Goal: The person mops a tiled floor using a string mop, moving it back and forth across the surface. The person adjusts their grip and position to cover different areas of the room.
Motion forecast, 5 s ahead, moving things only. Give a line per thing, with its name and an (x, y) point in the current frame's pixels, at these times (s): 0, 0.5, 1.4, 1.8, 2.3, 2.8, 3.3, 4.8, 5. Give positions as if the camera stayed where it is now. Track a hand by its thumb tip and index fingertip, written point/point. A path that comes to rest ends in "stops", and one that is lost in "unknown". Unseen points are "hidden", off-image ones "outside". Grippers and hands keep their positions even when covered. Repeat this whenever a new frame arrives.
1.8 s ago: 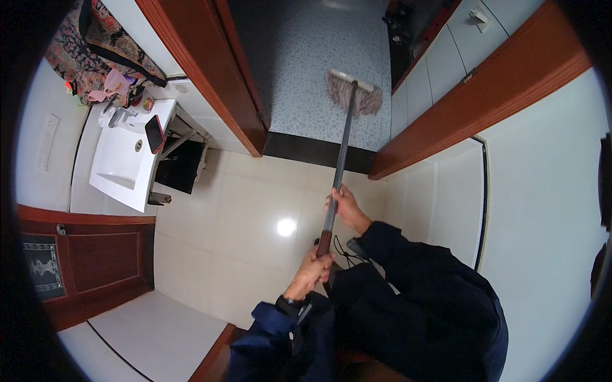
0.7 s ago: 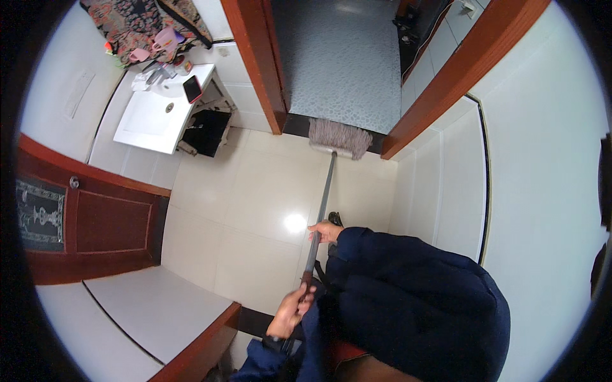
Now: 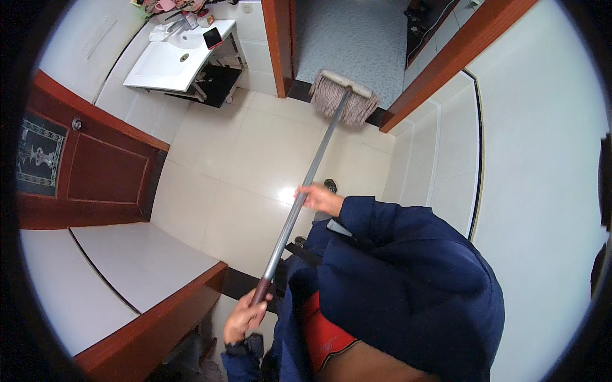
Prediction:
string mop with grey handle: (333, 126) (334, 136) (339, 74) (304, 122) (279, 174) (292, 114) (315, 80) (336, 93) (333, 98)
left hand: (266, 306)/(268, 297) (286, 246)/(292, 257) (322, 125)/(331, 133) (285, 215)/(296, 222) (239, 299)/(248, 307) (244, 213)/(250, 223) (307, 140)/(310, 149) (319, 156)/(321, 164) (308, 171)/(312, 180)
right hand: (299, 186)/(298, 190) (304, 204)/(300, 209) (322, 127)/(325, 121) (294, 200)/(298, 190) (256, 252)/(258, 256) (268, 182)/(269, 188) (314, 121)/(315, 131) (329, 139)/(329, 143) (320, 148)/(320, 153)

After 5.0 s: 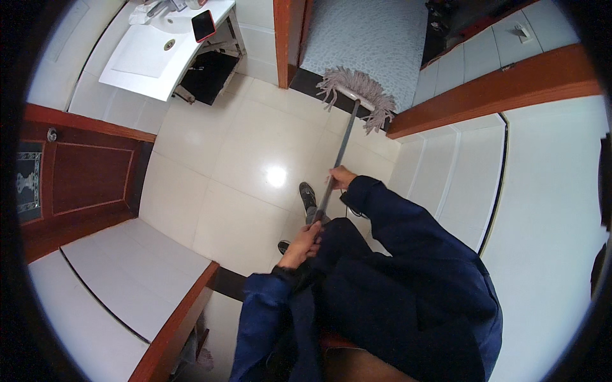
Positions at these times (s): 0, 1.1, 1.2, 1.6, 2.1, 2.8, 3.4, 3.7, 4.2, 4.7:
string mop with grey handle: (351, 122) (251, 197) (248, 179) (233, 122) (218, 188) (194, 243) (199, 146) (187, 184) (180, 285) (127, 186)
left hand: (319, 224)/(321, 232) (257, 346)/(256, 342) (255, 333)/(253, 330) (240, 261)/(240, 259) (235, 320)/(235, 322) (222, 371)/(217, 361) (190, 257)/(201, 259) (203, 305)/(212, 306) outside (188, 285)/(191, 281)
right hand: (327, 171)/(326, 176) (252, 268)/(256, 272) (250, 254)/(253, 257) (243, 183)/(245, 187) (230, 236)/(233, 239) (207, 286)/(210, 288) (212, 190)/(215, 194) (212, 234)/(214, 238) (212, 320)/(217, 324) (169, 235)/(173, 235)

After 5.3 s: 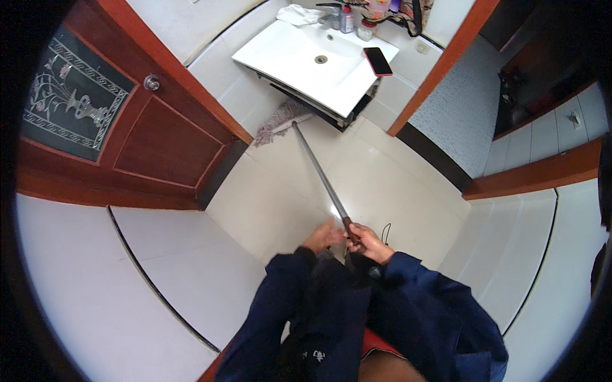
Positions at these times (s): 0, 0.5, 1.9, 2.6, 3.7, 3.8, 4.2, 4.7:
string mop with grey handle: (304, 142) (327, 187) (340, 195) (325, 154) (352, 229) (355, 231) (333, 192) (302, 138)
left hand: (331, 220)/(339, 227) (357, 240)/(363, 252) (378, 253)/(382, 260) (375, 236)/(375, 237) (411, 290)/(412, 294) (417, 294)/(418, 297) (405, 276)/(406, 275) (343, 194)/(344, 198)
right hand: (353, 225)/(348, 228) (378, 284)/(373, 288) (402, 298)/(398, 289) (387, 263)/(385, 255) (431, 327)/(428, 315) (438, 329)/(436, 318) (423, 300)/(422, 290) (359, 220)/(358, 213)

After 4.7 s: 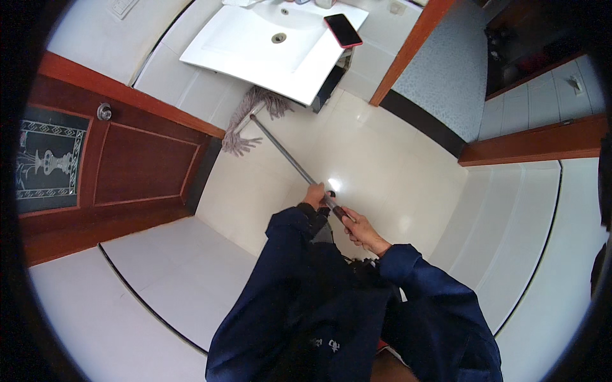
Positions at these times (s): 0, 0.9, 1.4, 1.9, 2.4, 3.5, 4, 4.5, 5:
string mop with grey handle: (268, 134) (364, 222) (355, 138) (383, 149) (415, 252) (402, 175) (400, 258) (388, 164) (406, 158)
left hand: (326, 186)/(327, 190) (401, 296)/(401, 301) (389, 211)/(389, 217) (404, 208)/(402, 214) (420, 279)/(418, 281) (398, 226)/(396, 226) (410, 279)/(411, 281) (401, 194)/(403, 200) (408, 211)/(408, 216)
right hand: (344, 220)/(342, 210) (410, 335)/(413, 324) (408, 254)/(407, 241) (430, 260)/(425, 250) (435, 353)/(432, 341) (414, 298)/(413, 284) (446, 374)/(448, 356) (456, 277)/(452, 260) (442, 281)/(439, 267)

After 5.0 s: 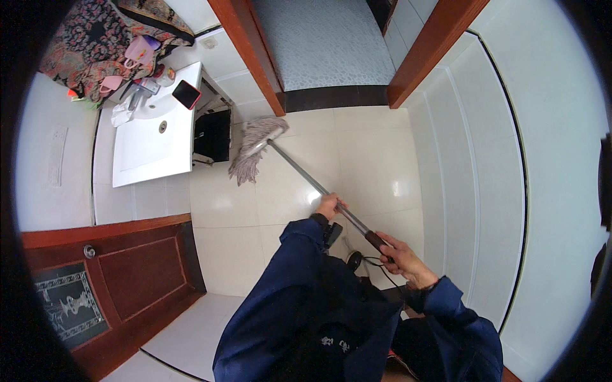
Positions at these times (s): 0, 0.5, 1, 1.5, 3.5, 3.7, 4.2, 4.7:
string mop with grey handle: (286, 157) (357, 241) (325, 273) (279, 263) (266, 275) (241, 269) (205, 265) (283, 278)
left hand: (337, 194)/(339, 198) (404, 265)/(406, 268) (410, 278)/(411, 278) (367, 273)/(366, 269) (363, 268)/(362, 266) (337, 268)/(334, 263) (272, 265)/(268, 265) (364, 265)/(368, 267)
right hand: (383, 248)/(379, 233) (445, 341)/(444, 321) (467, 356)/(461, 339) (416, 325)/(408, 307) (404, 299)/(396, 287) (365, 294)/(356, 282) (287, 293)/(278, 280) (417, 309)/(407, 297)

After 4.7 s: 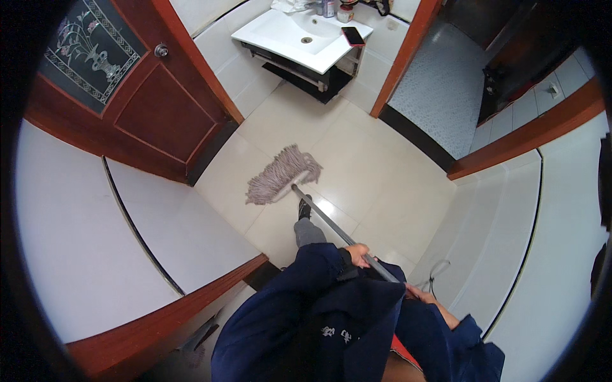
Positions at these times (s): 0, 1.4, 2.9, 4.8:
string mop with grey handle: (309, 202) (302, 125) (255, 132) (228, 174)
left hand: (371, 248)/(373, 253) (330, 198)/(325, 192) (285, 178)/(286, 183) (279, 215)/(278, 212)
right hand: (407, 299)/(403, 284) (343, 218)/(347, 204) (305, 205)/(307, 186) (302, 238)/(294, 216)

